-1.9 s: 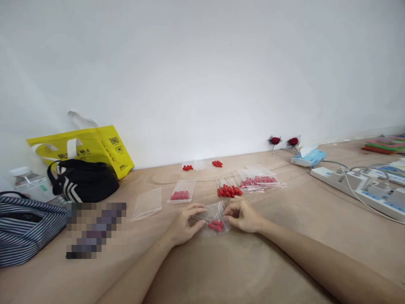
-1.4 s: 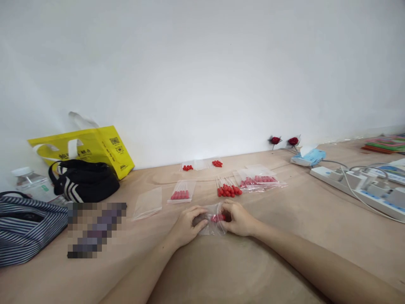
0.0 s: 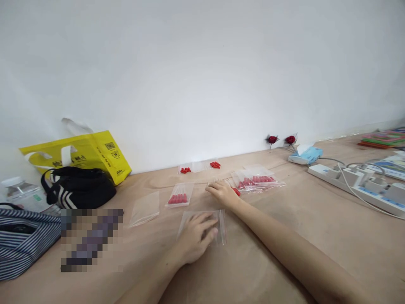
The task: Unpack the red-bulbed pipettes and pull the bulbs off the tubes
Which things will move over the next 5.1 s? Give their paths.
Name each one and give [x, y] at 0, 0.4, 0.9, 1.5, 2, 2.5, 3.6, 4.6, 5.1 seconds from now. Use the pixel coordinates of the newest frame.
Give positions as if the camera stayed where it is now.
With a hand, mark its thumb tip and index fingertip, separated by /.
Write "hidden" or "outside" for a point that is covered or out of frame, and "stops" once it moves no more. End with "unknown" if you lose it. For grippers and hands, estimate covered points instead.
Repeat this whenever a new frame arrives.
clear zip bag: [202, 228] [200, 231] [143, 201] [147, 209] stops
clear zip bag: [180, 195] [180, 195] [180, 195] [182, 193] [199, 208] [199, 209] [197, 211] [204, 223] [205, 223]
bunch of red-bulbed pipettes: [179, 198] [179, 198] [179, 198] [181, 197] [204, 211] [202, 212] [201, 214] [209, 223] [209, 223]
left hand: [214, 230]/[218, 221] [195, 221]/[193, 217] [131, 201]/[129, 203] [176, 205]/[179, 204] [206, 223]/[205, 226] [203, 224]/[204, 228] [202, 219]/[204, 225] [203, 233]/[203, 219] [203, 232]/[204, 221]
right hand: [211, 192]/[206, 192] [210, 200]/[210, 201] [209, 202]/[206, 199] [213, 207]/[209, 205] [226, 219]/[224, 219] [223, 221]/[217, 222] [208, 227]/[210, 230] [218, 231]/[213, 217] [218, 236]/[215, 218]

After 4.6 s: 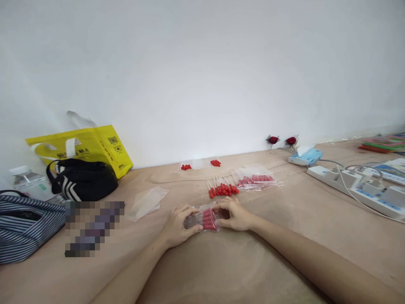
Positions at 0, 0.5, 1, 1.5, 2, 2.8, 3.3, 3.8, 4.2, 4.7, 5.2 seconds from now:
bunch of red-bulbed pipettes: [207, 218] [208, 218] [209, 216] [217, 208] [228, 207] [211, 193] [207, 192] stops
left hand: [202, 227]/[202, 214] [201, 226]/[202, 216] [202, 225]/[202, 217] [200, 226]/[200, 216] [195, 226]/[195, 214] [206, 188]/[212, 193] unknown
right hand: [215, 226]/[211, 212] [216, 231]/[213, 214] [212, 227]/[213, 219] [217, 217]/[221, 208] [231, 209]/[233, 200] [210, 192]/[218, 191] [228, 192]/[228, 192] [222, 186]/[223, 187] [222, 187]/[224, 187] [210, 217]/[208, 213] [209, 218]/[209, 213]

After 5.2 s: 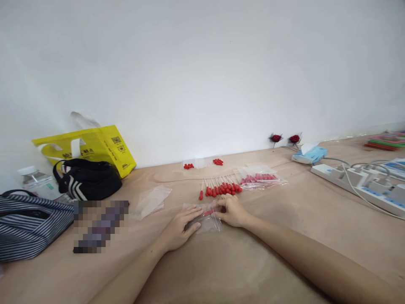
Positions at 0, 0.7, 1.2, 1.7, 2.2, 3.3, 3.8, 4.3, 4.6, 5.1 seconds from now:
clear zip bag: [203, 218] [200, 215] [196, 221] [197, 214] [151, 203] [152, 197] [152, 197] [152, 197] [152, 197] hidden
single red-bulbed pipette: [208, 212] [227, 178] hidden hidden hidden hidden hidden hidden hidden hidden
empty clear zip bag: hidden hidden hidden hidden [252, 172] [249, 173] [249, 162] [207, 202] [205, 206] [156, 195]
left hand: [200, 224]/[205, 211] [205, 217]/[209, 208] [214, 236]/[217, 217] [217, 227]/[209, 223] [166, 213]/[166, 217] [179, 211]/[180, 210] [179, 209]/[180, 209] [196, 194]/[193, 194] [205, 212]/[197, 202] [152, 191]/[153, 196]
right hand: [212, 216]/[212, 211] [229, 181]/[231, 181] [219, 189]/[221, 190] [246, 182]/[247, 182] [265, 179]/[260, 174] [257, 169]/[256, 170] [248, 164]/[249, 164] [205, 230]/[194, 235] [205, 243]/[199, 246] [258, 182]/[253, 172]

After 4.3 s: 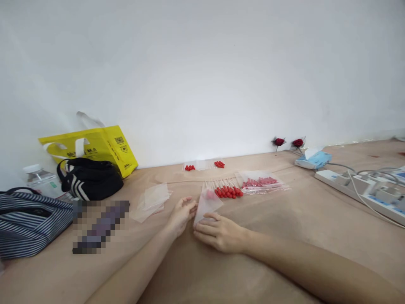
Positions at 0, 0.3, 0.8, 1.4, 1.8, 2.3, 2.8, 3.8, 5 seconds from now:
empty clear zip bag: [208, 205] [206, 210] [157, 196] [153, 196] stops
clear zip bag: [261, 182] [261, 182] [261, 182] [259, 183] [267, 170] [212, 231] [210, 235] [224, 228] [223, 224]
bunch of red-bulbed pipettes: hidden hidden hidden hidden [274, 167] [220, 227] [210, 234] [226, 228] [224, 226]
pair of red-bulbed pipettes: hidden hidden hidden hidden [272, 162] [214, 217] hidden hidden hidden
left hand: [197, 197]/[194, 197] [205, 216]/[198, 205] [153, 193]/[153, 197] [167, 206]/[167, 198] [185, 209]/[187, 196] [199, 223]/[197, 205] [206, 241]/[212, 224] [222, 243]/[224, 248] [223, 240]/[228, 244]
right hand: [205, 234]/[194, 239] [205, 248]/[198, 251] [260, 187]/[256, 176] [268, 183]/[261, 182] [286, 161]/[281, 161] [223, 214]/[222, 215] [228, 227]/[217, 219] [229, 252]/[232, 247] [228, 238]/[227, 240]

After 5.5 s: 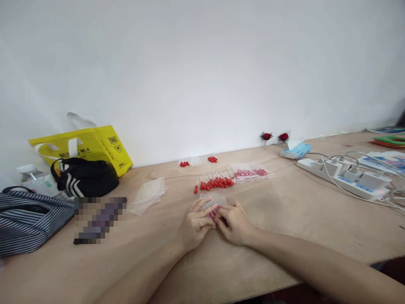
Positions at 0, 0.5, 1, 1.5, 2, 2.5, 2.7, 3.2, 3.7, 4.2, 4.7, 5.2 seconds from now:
clear zip bag: [212, 206] [211, 211] [214, 216] [213, 215] [211, 216] [211, 214] [212, 214] [208, 217] stops
bunch of red-bulbed pipettes: [213, 211] [212, 216] [218, 217] [218, 214] [218, 214] [226, 204] [228, 203] [236, 173] [201, 184] stops
left hand: [213, 223]/[216, 229] [215, 242]/[213, 207] [209, 226]/[214, 220] [210, 226]/[213, 210] [209, 225]/[213, 210] [207, 226]/[210, 210] [207, 225]/[210, 210] [197, 204]/[198, 198] [202, 190]/[198, 182] [202, 189]/[203, 182] [207, 189]/[206, 180] [206, 188]/[204, 177]
right hand: [219, 221]/[220, 225] [224, 215]/[219, 221] [231, 209]/[225, 212] [225, 224]/[219, 211] [223, 227]/[223, 214] [227, 212]/[226, 203] [226, 206]/[227, 201] [240, 174]/[242, 171] [207, 183]/[204, 181] [217, 186]/[214, 183] [228, 201]/[227, 204] [222, 212]/[225, 210]

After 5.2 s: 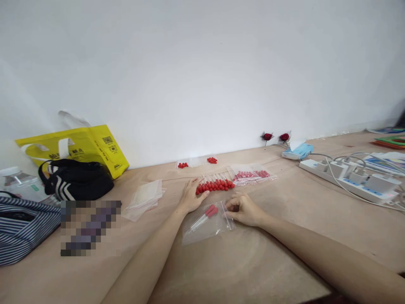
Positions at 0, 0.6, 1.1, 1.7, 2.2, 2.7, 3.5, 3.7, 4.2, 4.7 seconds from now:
clear zip bag: [208, 223] [208, 220] [210, 221] [210, 219] [209, 218] [208, 217] [204, 219] [202, 218] [203, 220] [210, 231]
pair of red-bulbed pipettes: [209, 213] [210, 214] [215, 217] [224, 215] [218, 215] [246, 179] [189, 192] [192, 190] [191, 190] [188, 189]
left hand: [206, 191]/[204, 179] [203, 228]/[210, 211] [202, 229]/[208, 213] [200, 229]/[205, 213] [201, 229]/[205, 214] [198, 218]/[201, 211] [194, 180]/[194, 183] [196, 179]/[195, 182] [193, 184]/[188, 192] [211, 230]/[215, 212]
right hand: [224, 217]/[226, 215] [224, 219]/[212, 211] [220, 224]/[220, 215] [228, 219]/[227, 216] [216, 218]/[215, 218] [246, 181]/[246, 180] [220, 207]/[221, 211] [220, 211]/[221, 215] [220, 215]/[218, 204] [223, 213]/[216, 201]

